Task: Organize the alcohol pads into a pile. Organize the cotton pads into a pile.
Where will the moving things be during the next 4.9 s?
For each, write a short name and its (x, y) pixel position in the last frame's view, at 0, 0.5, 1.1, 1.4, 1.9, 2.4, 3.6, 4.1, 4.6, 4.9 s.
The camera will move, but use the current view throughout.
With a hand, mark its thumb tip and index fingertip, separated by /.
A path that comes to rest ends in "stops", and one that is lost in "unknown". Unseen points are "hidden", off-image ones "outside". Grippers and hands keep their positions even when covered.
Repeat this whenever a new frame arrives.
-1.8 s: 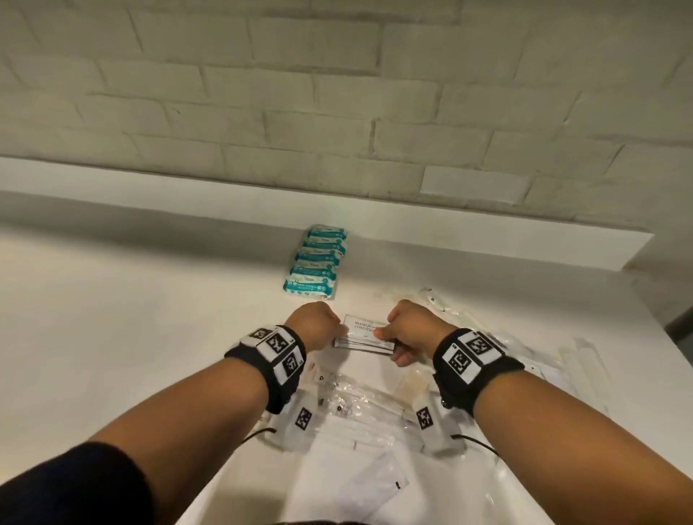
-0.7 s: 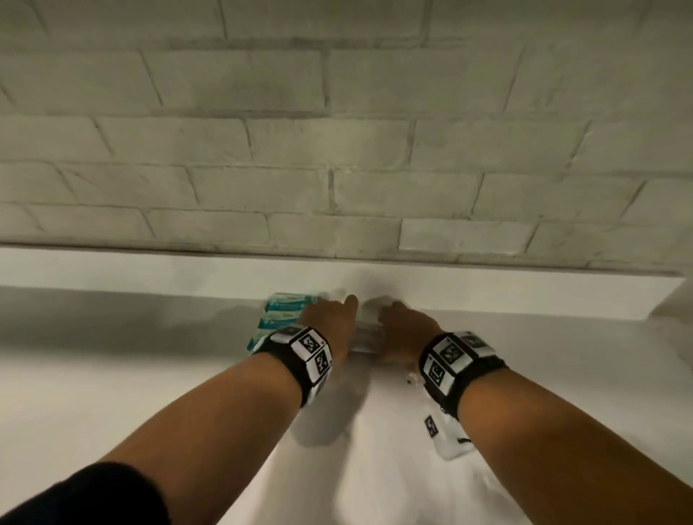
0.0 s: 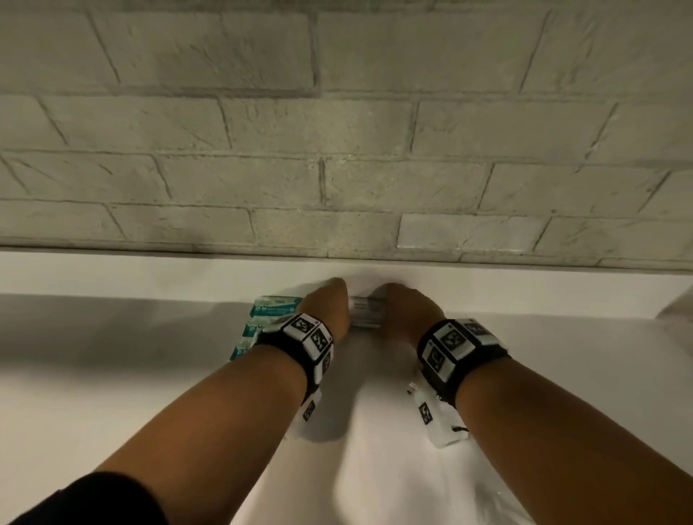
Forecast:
bunch of white cotton pad sachets: outside outside outside outside outside outside outside outside (580, 469) (544, 466)
left hand: (338, 308)/(337, 290) (335, 315)/(330, 313) outside/(364, 518) outside outside outside outside outside (616, 522)/(581, 465) (575, 523)/(530, 453)
right hand: (376, 333)/(375, 300) (393, 315)/(393, 310) (446, 508)/(416, 469) outside outside outside outside outside outside outside

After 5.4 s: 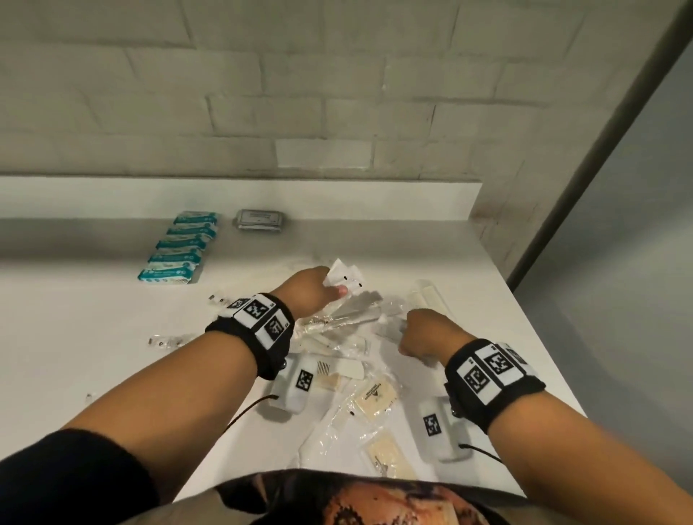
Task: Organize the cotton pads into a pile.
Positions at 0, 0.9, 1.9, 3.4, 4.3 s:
bunch of white cotton pad sachets: (344, 277) (331, 290) (250, 297) (218, 290) (249, 268)
left hand: (347, 286)/(337, 274) (335, 275)/(339, 261) (264, 285)/(290, 282) (222, 294)/(232, 280) (228, 288)/(231, 283)
right hand: (406, 343)/(410, 338) (360, 274)/(346, 264) (272, 315)/(258, 301) (224, 290)/(218, 285) (239, 267)/(235, 259)

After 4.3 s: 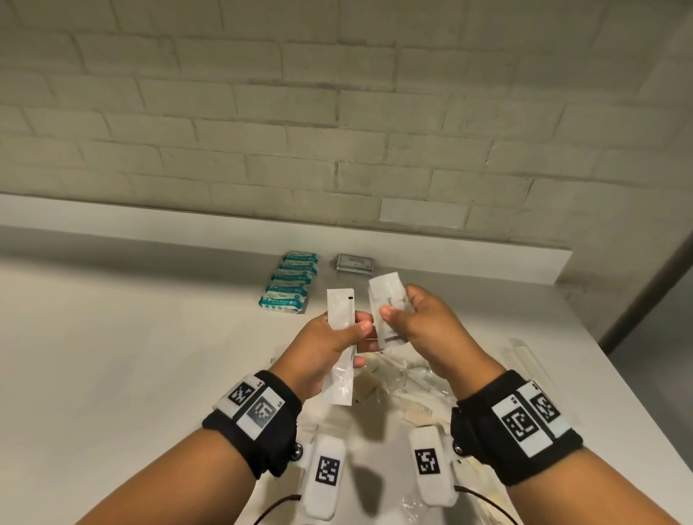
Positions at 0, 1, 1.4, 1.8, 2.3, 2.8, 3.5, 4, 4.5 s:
bunch of white cotton pad sachets: (388, 308) (374, 318) (373, 313) (358, 340) (418, 312) (343, 314) (339, 331) (327, 287) (362, 296)
left hand: (371, 323)/(373, 320) (366, 315)/(362, 302) (359, 304)/(363, 294) (329, 279)/(343, 265) (348, 311)/(343, 307) (353, 294)/(375, 306) (355, 317)/(369, 311) (329, 254)/(334, 259) (353, 272)/(349, 262)
right hand: (381, 307)/(379, 300) (371, 316)/(371, 299) (361, 317)/(358, 296) (342, 351)/(342, 324) (403, 314)/(400, 301) (334, 330)/(370, 265) (330, 371)/(312, 260) (335, 279)/(336, 281) (358, 287)/(363, 293)

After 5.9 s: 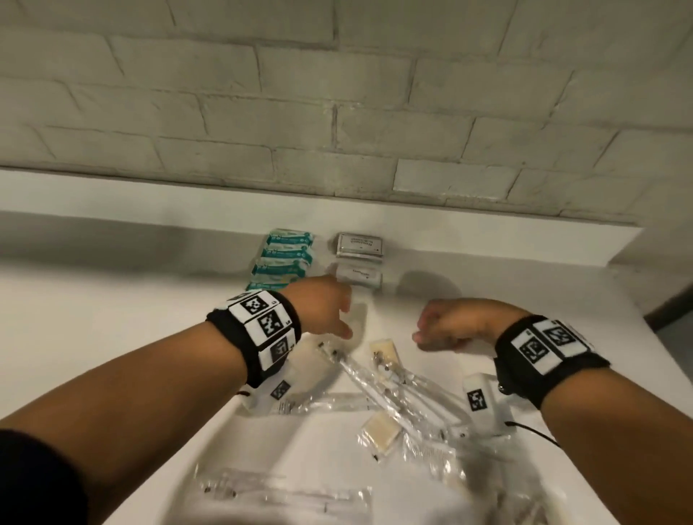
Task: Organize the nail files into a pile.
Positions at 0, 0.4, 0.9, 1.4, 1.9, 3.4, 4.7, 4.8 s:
bunch of beige nail file packets: (384, 355) (384, 355) (388, 373) (392, 392) (395, 429) (402, 425) (279, 394) (276, 382)
toothbrush in clear wrapper: (368, 388) (374, 417) (448, 367) stops
left hand: (353, 334)/(348, 307) (325, 420)/(334, 396) (389, 382)/(400, 362) (389, 411)/(373, 365) (405, 482)/(392, 475) (404, 476)/(384, 421) (268, 366)/(304, 378) (293, 398)/(308, 381)
right hand: (412, 342)/(427, 339) (464, 399)/(458, 384) (501, 494)/(482, 466) (507, 436)/(504, 424) (476, 490)/(479, 432) outside (341, 396)/(335, 393) (340, 397)/(321, 400)

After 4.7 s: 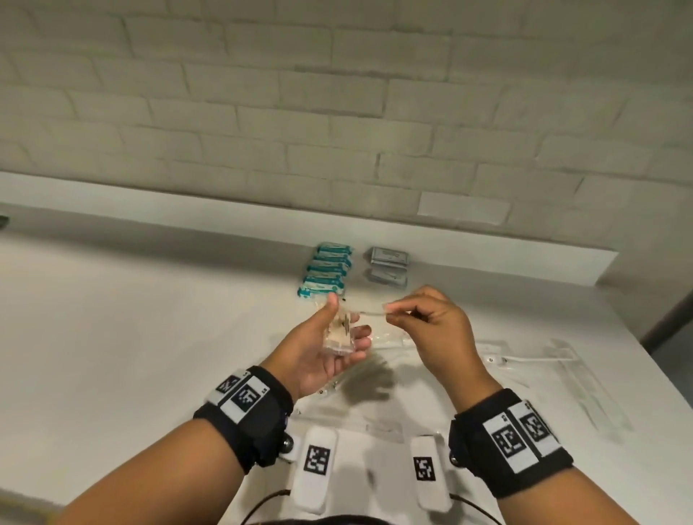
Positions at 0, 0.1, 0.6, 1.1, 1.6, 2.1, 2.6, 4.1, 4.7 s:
bunch of beige nail file packets: (340, 330) (339, 318) (346, 305) (317, 296) (318, 290) (329, 293) (307, 294) (315, 294) (307, 309)
left hand: (341, 296)/(360, 314) (357, 315)/(363, 315) (357, 321)/(355, 298) (322, 297)/(331, 291) (326, 291)/(329, 284) (339, 302)/(339, 290) (325, 298)/(328, 291) (331, 289)/(333, 278) (322, 304)/(325, 295)
right hand: (387, 318)/(385, 310) (385, 323)/(375, 317) (371, 307)/(375, 306) (382, 314)/(380, 318) (355, 279)/(356, 285) (354, 293)/(350, 299) (381, 277)/(383, 284) (341, 296)/(345, 298) (373, 274)/(373, 279)

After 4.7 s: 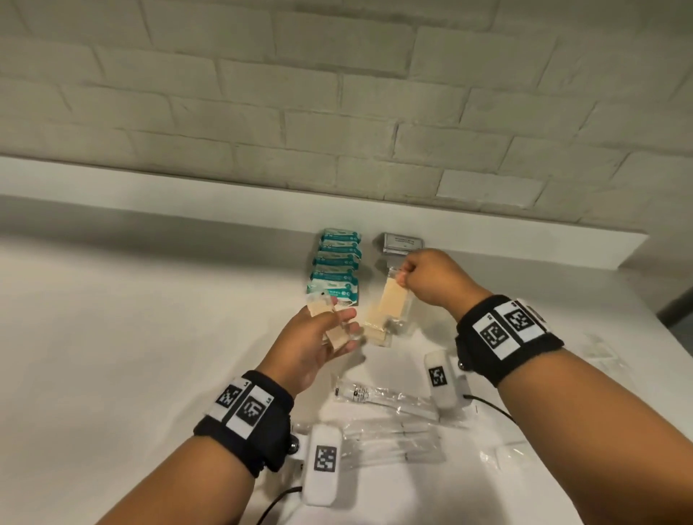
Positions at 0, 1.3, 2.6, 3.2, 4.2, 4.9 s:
bunch of beige nail file packets: (328, 322) (349, 308) (389, 305) (391, 312) (380, 325) (383, 326)
left hand: (346, 315)/(348, 303) (364, 319)/(359, 302) (358, 305)/(358, 301) (387, 324)/(391, 325) (377, 344)/(375, 297) (379, 341)/(374, 300)
right hand: (402, 274)/(401, 280) (367, 302)/(368, 294) (410, 260)/(408, 266) (388, 315)/(396, 315) (391, 343)/(382, 317) (389, 338)/(384, 326)

